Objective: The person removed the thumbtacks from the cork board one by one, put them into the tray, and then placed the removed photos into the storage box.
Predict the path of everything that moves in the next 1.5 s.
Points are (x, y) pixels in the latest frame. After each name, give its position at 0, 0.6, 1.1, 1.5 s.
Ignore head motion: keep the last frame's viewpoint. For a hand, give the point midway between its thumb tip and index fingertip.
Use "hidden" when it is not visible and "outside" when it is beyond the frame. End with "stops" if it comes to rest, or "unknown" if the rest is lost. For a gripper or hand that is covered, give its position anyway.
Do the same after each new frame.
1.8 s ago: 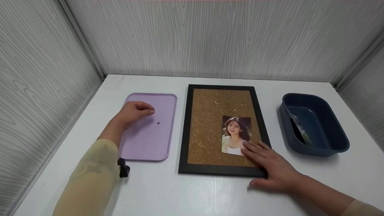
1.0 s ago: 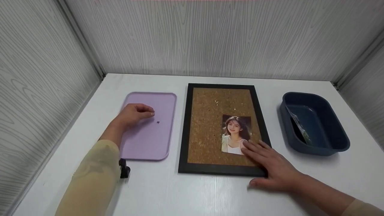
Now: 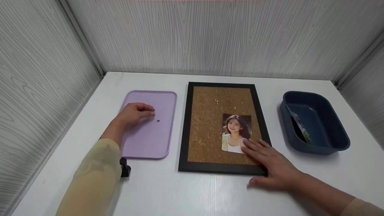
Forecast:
left hand: (152, 109) (152, 105) (156, 100) (166, 97)

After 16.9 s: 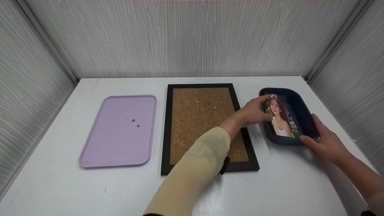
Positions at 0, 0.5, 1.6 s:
photo of a woman in a white top: (280, 117) (277, 119) (278, 128)
left hand: (268, 104) (275, 107) (278, 108)

